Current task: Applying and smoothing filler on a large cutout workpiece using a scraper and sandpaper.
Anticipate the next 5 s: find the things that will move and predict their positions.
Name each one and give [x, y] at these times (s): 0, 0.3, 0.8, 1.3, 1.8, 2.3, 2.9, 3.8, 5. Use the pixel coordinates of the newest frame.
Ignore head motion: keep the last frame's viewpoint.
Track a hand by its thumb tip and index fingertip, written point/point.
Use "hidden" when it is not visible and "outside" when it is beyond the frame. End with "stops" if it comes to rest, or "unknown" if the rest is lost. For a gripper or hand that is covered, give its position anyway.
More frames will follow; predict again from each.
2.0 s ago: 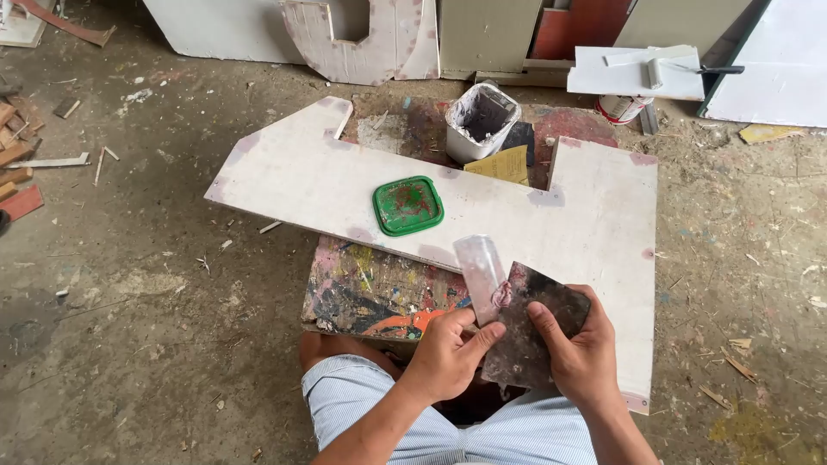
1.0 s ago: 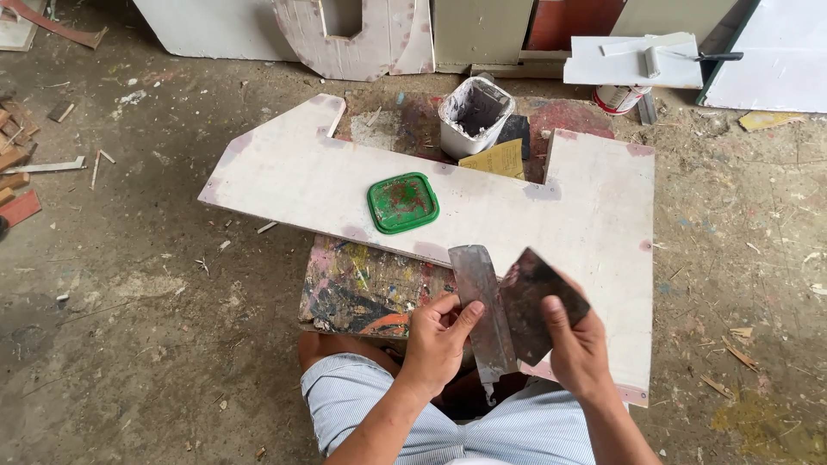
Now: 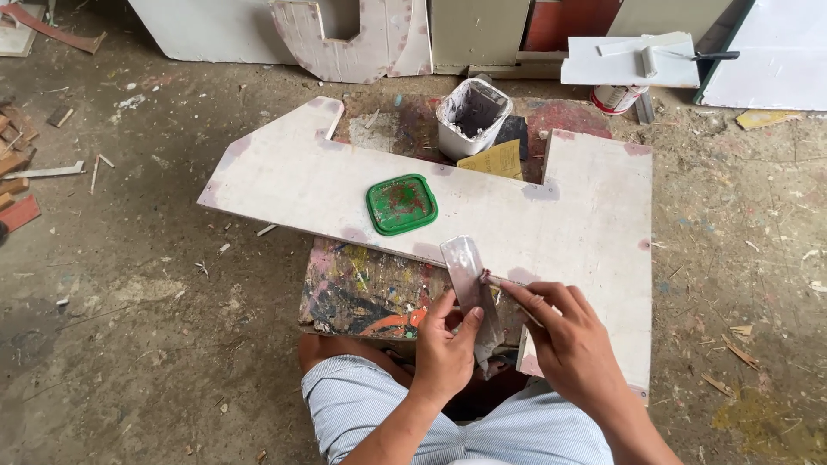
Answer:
narrow metal putty blade: [472, 292] [472, 294] [470, 291] [463, 289] [482, 317] [462, 309] [456, 273] [475, 309] [445, 269]
wide dark metal scraper: [514, 297] [514, 301] [510, 305] [498, 313] [523, 288] [548, 282] [560, 327] [589, 274] [496, 298]
left hand: [481, 307]/[479, 296] [480, 308]/[483, 302] [477, 310]/[478, 293] [472, 309]/[474, 290] [486, 323]/[484, 291] [459, 315]/[460, 287] [464, 296]/[460, 271] [472, 306]/[479, 296] [456, 302]/[433, 269]
right hand: [527, 319]/[504, 282] [526, 322]/[504, 278] [514, 322]/[493, 281] [511, 333]/[479, 287] [536, 320]/[504, 302] [555, 311]/[511, 294] [575, 315]/[569, 294] [629, 279]/[620, 256] [504, 307]/[477, 272]

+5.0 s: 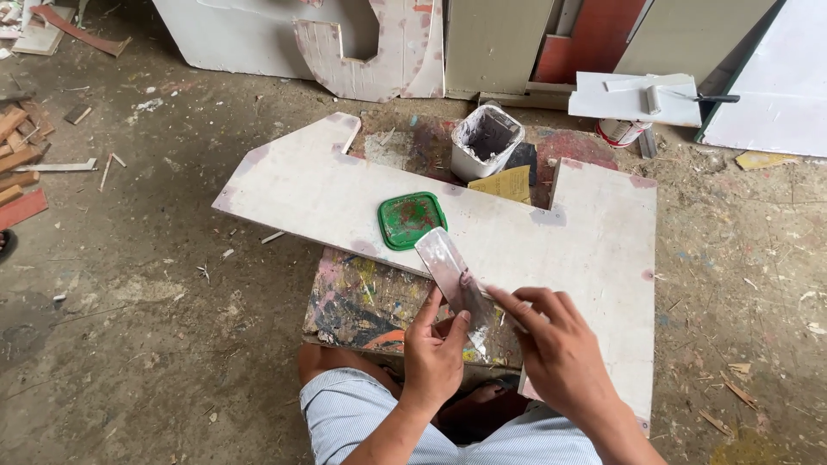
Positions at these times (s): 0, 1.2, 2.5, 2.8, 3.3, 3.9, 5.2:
narrow metal putty blade: [456, 284] [458, 290] [435, 280] [464, 277] [507, 310] [474, 307] [472, 289]
wide dark metal scraper: [509, 315] [499, 331] [581, 311] [537, 341] [544, 336] [536, 343] [534, 321]
left hand: [466, 317]/[444, 284] [469, 325]/[462, 291] [445, 311]/[432, 272] [483, 326]/[479, 288] [502, 351]/[497, 306] [474, 317]/[479, 302] [488, 331]/[459, 291]
right hand: [516, 325]/[492, 288] [515, 350]/[475, 313] [600, 322]/[602, 285] [559, 321]/[551, 311] [558, 312]/[554, 305] [546, 330]/[521, 305] [540, 332]/[519, 296]

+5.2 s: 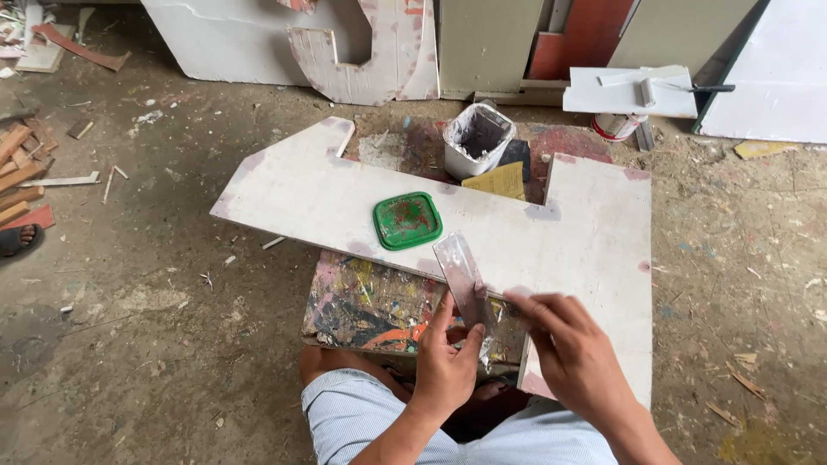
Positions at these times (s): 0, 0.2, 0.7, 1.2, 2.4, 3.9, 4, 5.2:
narrow metal putty blade: [465, 287] [465, 286] [460, 283] [459, 288] [470, 319] [549, 361] [482, 306] [495, 344]
wide dark metal scraper: [525, 316] [508, 332] [500, 328] [499, 330] [556, 302] hidden [545, 381] [604, 324]
left hand: [481, 328]/[452, 290] [478, 327]/[449, 286] [475, 325]/[453, 286] [474, 336]/[450, 294] [476, 349]/[465, 290] [550, 386]/[543, 352] [492, 330]/[486, 296] [490, 338]/[497, 326]
right hand: [531, 326]/[509, 292] [514, 346]/[491, 313] [507, 344]/[485, 311] [513, 353]/[482, 314] [562, 340]/[517, 318] [550, 327]/[530, 341] [554, 342]/[526, 349] [643, 328]/[629, 310]

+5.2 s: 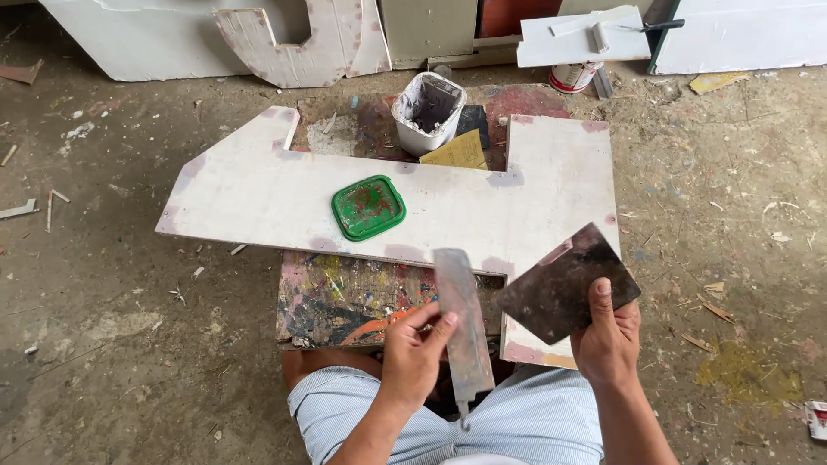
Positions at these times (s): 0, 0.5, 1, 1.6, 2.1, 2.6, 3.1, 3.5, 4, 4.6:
narrow metal putty blade: [463, 323] [451, 293] [444, 275] [463, 276] [498, 308] [467, 266] [468, 278] [459, 205] [445, 201] [450, 201]
wide dark metal scraper: [569, 284] [528, 376] [515, 340] [508, 342] [541, 341] [633, 330] [632, 369] [613, 321] [525, 238] [541, 191]
left hand: [457, 318]/[463, 304] [436, 288]/[443, 306] [451, 296]/[439, 277] [471, 303]/[464, 288] [489, 327]/[498, 306] [457, 269]/[451, 262] [459, 273]/[447, 259] [453, 205]/[449, 215] [440, 208]/[437, 204] [445, 206]/[440, 203]
right hand: [605, 284]/[592, 267] [510, 350]/[491, 350] [531, 311]/[521, 310] [518, 314]/[508, 310] [550, 310]/[533, 309] [644, 306]/[639, 300] [645, 344]/[630, 343] [631, 296]/[601, 276] [507, 222]/[508, 200] [537, 182]/[534, 180]

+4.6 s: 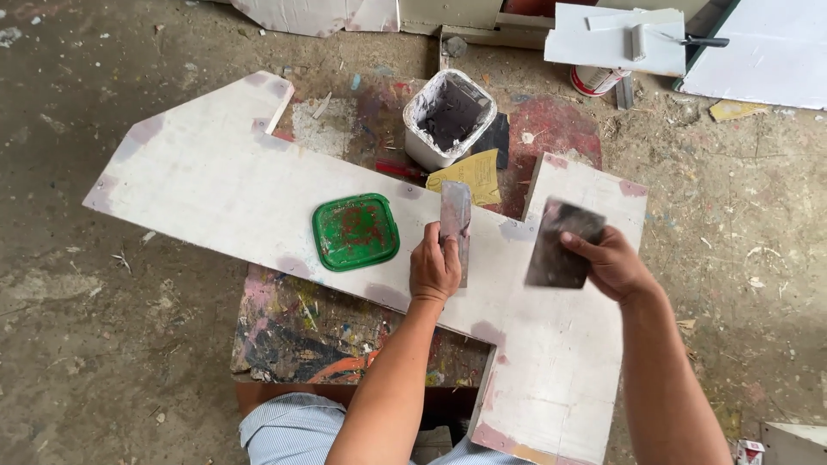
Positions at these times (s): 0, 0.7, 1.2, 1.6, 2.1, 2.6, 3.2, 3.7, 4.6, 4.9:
wide dark metal scraper: [563, 245] [526, 230] [512, 242] [517, 228] [511, 230] [525, 235] [522, 243] [519, 236] [534, 254] [533, 238]
right hand: [561, 235]/[556, 229] [535, 235]/[512, 223] [533, 253]/[508, 239] [534, 238]/[513, 224] [529, 243]/[511, 223] [532, 251]/[509, 231] [544, 255]/[513, 236] [537, 256]/[518, 228] [536, 272]/[513, 244] [545, 250]/[517, 231]

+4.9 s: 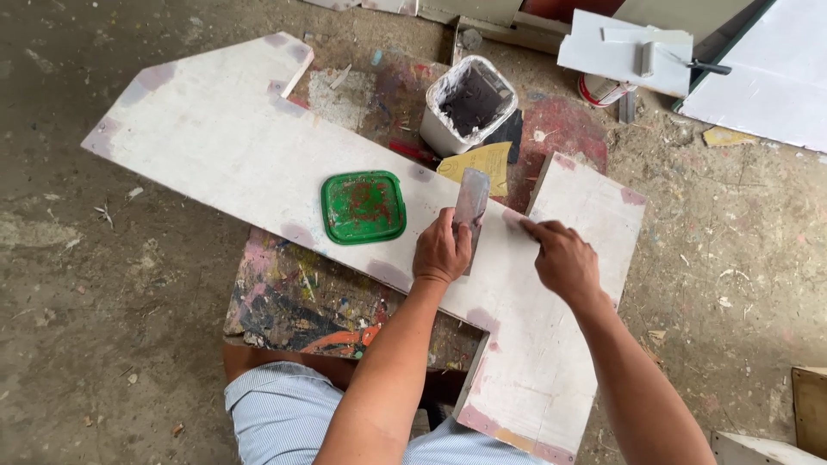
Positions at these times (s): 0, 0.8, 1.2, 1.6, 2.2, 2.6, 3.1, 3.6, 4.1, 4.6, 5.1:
narrow metal putty blade: [470, 216] [471, 214] [472, 215] [472, 215] [472, 215] [471, 214] [472, 214] [472, 216] [469, 220] [526, 354] [496, 341]
wide dark metal scraper: [535, 232] [518, 222] [516, 230] [523, 246] [529, 229] [525, 240] [542, 233] [519, 231] [585, 316] [587, 374] [565, 461]
left hand: [463, 224]/[457, 217] [465, 225]/[458, 215] [465, 225]/[458, 215] [465, 225]/[458, 215] [463, 226]/[456, 215] [463, 225]/[457, 216] [464, 225]/[457, 216] [464, 225]/[457, 214] [461, 225]/[455, 219] [523, 343]/[523, 349] [489, 330]/[486, 344]
right hand: [546, 245]/[521, 225] [537, 234]/[517, 215] [535, 245]/[511, 229] [546, 258]/[516, 239] [545, 242]/[526, 221] [541, 259]/[521, 234] [554, 243]/[530, 224] [540, 243]/[516, 225] [587, 328]/[569, 297] [625, 373]/[601, 392] [570, 426]/[557, 443]

